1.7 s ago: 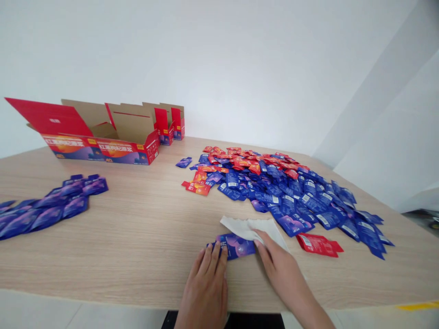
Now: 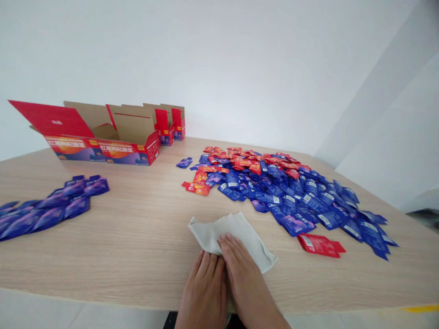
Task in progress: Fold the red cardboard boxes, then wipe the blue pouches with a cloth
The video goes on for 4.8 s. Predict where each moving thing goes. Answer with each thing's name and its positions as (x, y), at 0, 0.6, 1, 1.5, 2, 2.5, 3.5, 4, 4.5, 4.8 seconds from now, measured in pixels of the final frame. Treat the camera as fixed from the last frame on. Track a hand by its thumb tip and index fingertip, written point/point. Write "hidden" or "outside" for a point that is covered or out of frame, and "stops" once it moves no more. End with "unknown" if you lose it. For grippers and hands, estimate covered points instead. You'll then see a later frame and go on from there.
white cloth: (233, 235) (248, 235) (246, 236) (237, 236) (232, 235) (250, 236) (247, 229) (255, 233) (255, 225) (262, 228)
blue pouch: hidden (229, 249) (221, 245) (211, 247) (215, 245) (218, 243) (227, 243) (229, 243) (230, 239) (232, 240)
right hand: (236, 260)/(222, 241) (250, 256)/(235, 238) (237, 257)/(221, 239) (231, 256)/(214, 243) (230, 257)/(215, 242) (229, 250)/(216, 237) (238, 246)/(228, 230) (245, 247)/(234, 228) (249, 239)/(240, 222) (261, 247)/(243, 230)

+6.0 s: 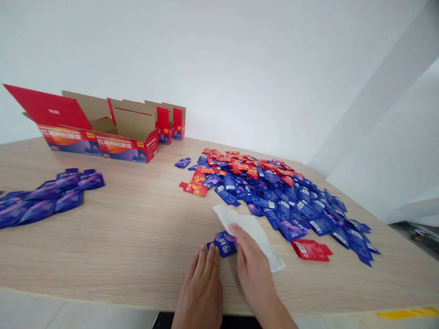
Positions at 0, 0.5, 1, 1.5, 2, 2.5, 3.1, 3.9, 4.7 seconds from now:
white cloth: (248, 232) (240, 231) (269, 234) (272, 234) (231, 232) (220, 232) (244, 229) (267, 229) (257, 219)
blue pouch: (226, 244) (223, 246) (232, 241) (229, 231) (218, 251) (225, 247) (234, 242) (236, 234) (235, 233)
left hand: (212, 281)/(221, 253) (215, 279)/(221, 252) (218, 259)/(219, 235) (214, 234)/(217, 232) (208, 272)/(215, 251) (211, 280)/(218, 254) (215, 262)/(228, 244) (223, 270)/(229, 248) (219, 273)/(227, 248)
right hand: (239, 246)/(228, 228) (238, 250)/(224, 231) (268, 249)/(257, 235) (274, 242)/(266, 232) (229, 254)/(211, 238) (225, 253)/(208, 238) (246, 239)/(235, 229) (256, 234)/(246, 224) (259, 224)/(252, 216)

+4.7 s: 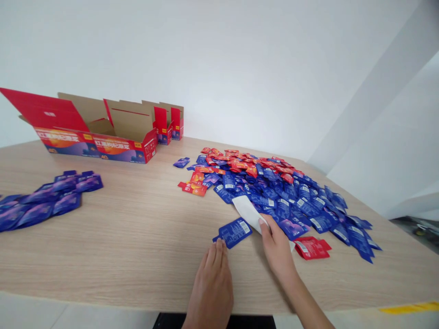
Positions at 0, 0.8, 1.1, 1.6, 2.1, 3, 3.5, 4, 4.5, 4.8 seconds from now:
white cloth: (257, 218) (248, 228) (242, 227) (239, 228) (230, 232) (232, 231) (238, 229) (252, 230) (269, 222) (249, 225)
blue pouch: (234, 232) (228, 239) (226, 239) (226, 239) hidden hidden (216, 240) (230, 234) (243, 228) (234, 235)
left hand: (219, 273)/(226, 248) (222, 271)/(226, 248) (220, 271)/(228, 246) (219, 271)/(226, 247) (221, 269)/(229, 246) (223, 270)/(227, 248) (223, 271)/(227, 249) (225, 260)/(229, 238) (233, 261)/(237, 239) (233, 261)/(237, 240)
right hand: (259, 224)/(251, 215) (250, 248)/(232, 229) (239, 243)/(227, 225) (242, 245)/(227, 226) (233, 249)/(217, 230) (235, 248)/(218, 231) (236, 253)/(216, 235) (246, 244)/(230, 228) (264, 237)/(250, 221) (247, 243)/(231, 226)

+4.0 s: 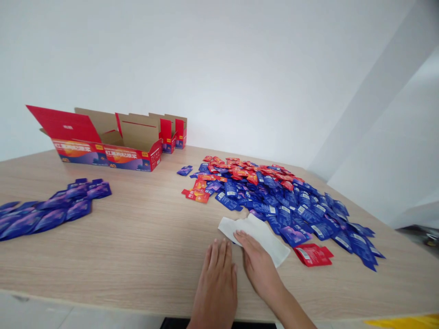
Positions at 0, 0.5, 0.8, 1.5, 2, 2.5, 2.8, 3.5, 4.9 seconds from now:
white cloth: (254, 236) (270, 228) (250, 231) (271, 229) (265, 228) (256, 228) (265, 225) (243, 229) (262, 224)
blue pouch: (232, 239) (245, 234) (237, 240) (242, 232) (240, 235) (238, 237) (240, 233) hidden (238, 234)
left hand: (228, 266)/(231, 243) (235, 267)/(239, 245) (236, 267)/(239, 246) (234, 271)/(236, 249) stops
right hand: (248, 251)/(232, 234) (266, 243)/(251, 227) (249, 249)/(233, 232) (264, 238)/(251, 221) (257, 239)/(244, 222) (252, 244)/(238, 226) (259, 240)/(245, 222) (250, 250)/(229, 233) (257, 239)/(242, 223)

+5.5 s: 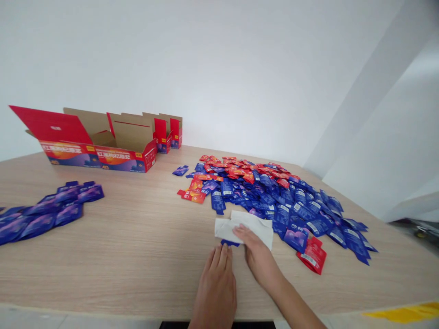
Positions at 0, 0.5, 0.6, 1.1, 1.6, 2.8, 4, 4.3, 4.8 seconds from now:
white cloth: (245, 228) (260, 230) (263, 231) (264, 231) (265, 232) (258, 231) (258, 232) (256, 233) (249, 237)
blue pouch: (231, 242) (229, 242) (229, 240) (179, 248) (173, 234) (102, 203) stops
blue pouch: (217, 202) (217, 202) (217, 202) (217, 202) (217, 202) (217, 202) (212, 225) (212, 254) (208, 254)
left hand: (225, 277)/(233, 254) (223, 255)/(223, 237) (220, 254)/(221, 239) (161, 233)/(166, 234) (171, 253)/(185, 235) (168, 219)/(166, 211) (187, 222)/(191, 228) (195, 251)/(201, 236) (205, 275)/(212, 253)
right hand: (249, 251)/(232, 234) (261, 242)/(248, 229) (264, 240)/(253, 227) (264, 240)/(254, 232) (264, 241)/(254, 234) (259, 242)/(247, 238) (258, 243)/(244, 239) (250, 244)/(246, 228) (250, 246)/(246, 234)

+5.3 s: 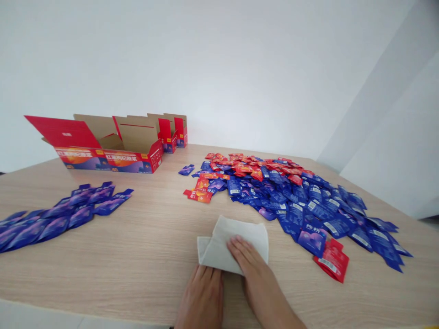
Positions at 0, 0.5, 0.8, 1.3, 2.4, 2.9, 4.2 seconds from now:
white cloth: (233, 245) (244, 237) (228, 244) (252, 236) (236, 235) (219, 242) (246, 235)
blue pouch: (216, 254) (218, 251) (200, 253) (220, 247) (218, 252) hidden hidden
left hand: (214, 286)/(232, 262) (214, 277)/(225, 253) (210, 279)/(222, 254) (207, 281)/(223, 252) (210, 277)/(222, 252) (212, 278)/(224, 257) (209, 276)/(221, 249)
right hand: (249, 270)/(227, 244) (253, 261)/(234, 235) (242, 266)/(224, 236) (259, 260)/(241, 233) (244, 255)/(229, 230) (238, 262)/(219, 237) (253, 256)/(235, 234)

